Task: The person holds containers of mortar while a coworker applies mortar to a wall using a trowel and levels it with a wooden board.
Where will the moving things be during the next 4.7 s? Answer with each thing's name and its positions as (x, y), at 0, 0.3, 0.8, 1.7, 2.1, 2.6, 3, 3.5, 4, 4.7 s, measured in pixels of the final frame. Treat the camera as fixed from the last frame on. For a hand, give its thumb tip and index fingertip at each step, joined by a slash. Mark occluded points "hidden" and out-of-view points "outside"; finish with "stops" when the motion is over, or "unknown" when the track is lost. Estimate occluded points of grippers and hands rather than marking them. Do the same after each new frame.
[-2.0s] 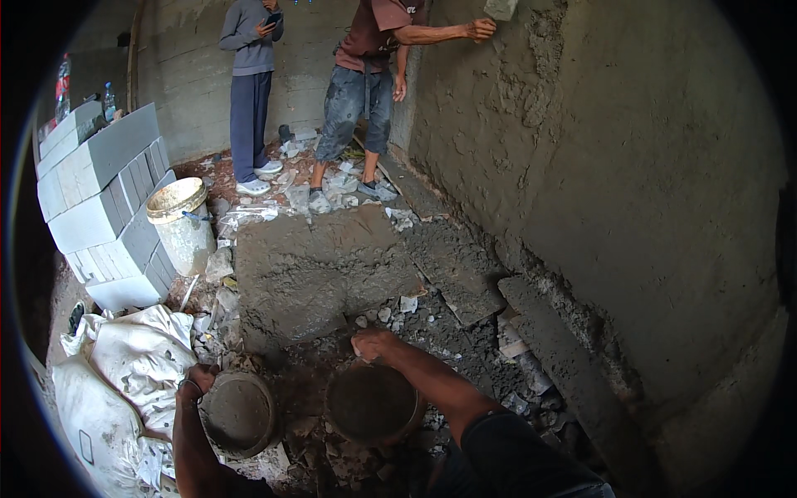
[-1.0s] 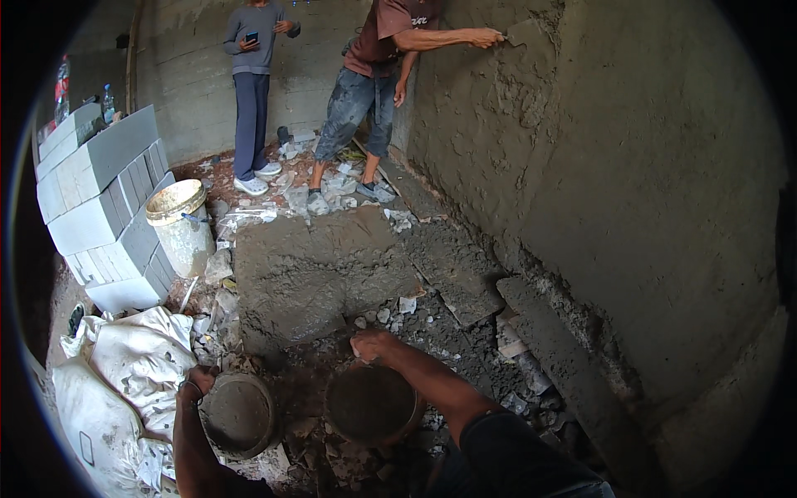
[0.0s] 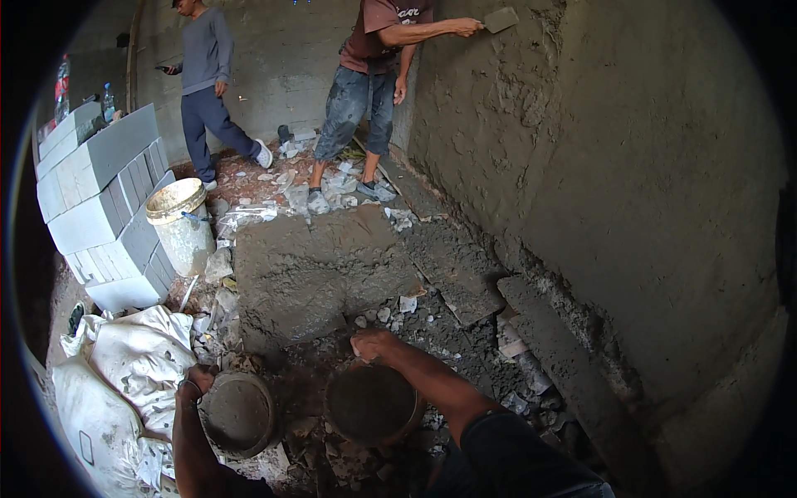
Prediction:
left hand: (215, 365)/(212, 371) (215, 362)/(213, 370) (217, 363)/(214, 371) (213, 365)/(212, 372) (227, 356)/(223, 363) (215, 365)/(216, 363) (218, 366)/(218, 365) (230, 358)/(227, 366) (212, 364)/(213, 373) (211, 365)/(212, 373)

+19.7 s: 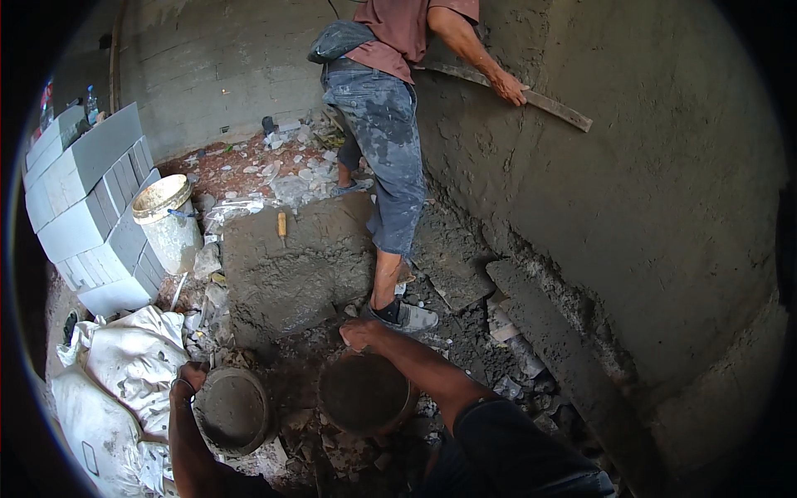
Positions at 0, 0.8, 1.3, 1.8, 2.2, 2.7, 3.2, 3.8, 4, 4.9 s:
right hand: (352, 339)/(346, 334) (341, 346)/(344, 335) (341, 350)/(345, 333) (344, 347)/(346, 333) (351, 341)/(347, 334) (345, 347)/(347, 334) (351, 343)/(347, 335) (342, 353)/(348, 335) (344, 354)/(351, 335) (349, 343)/(346, 335)

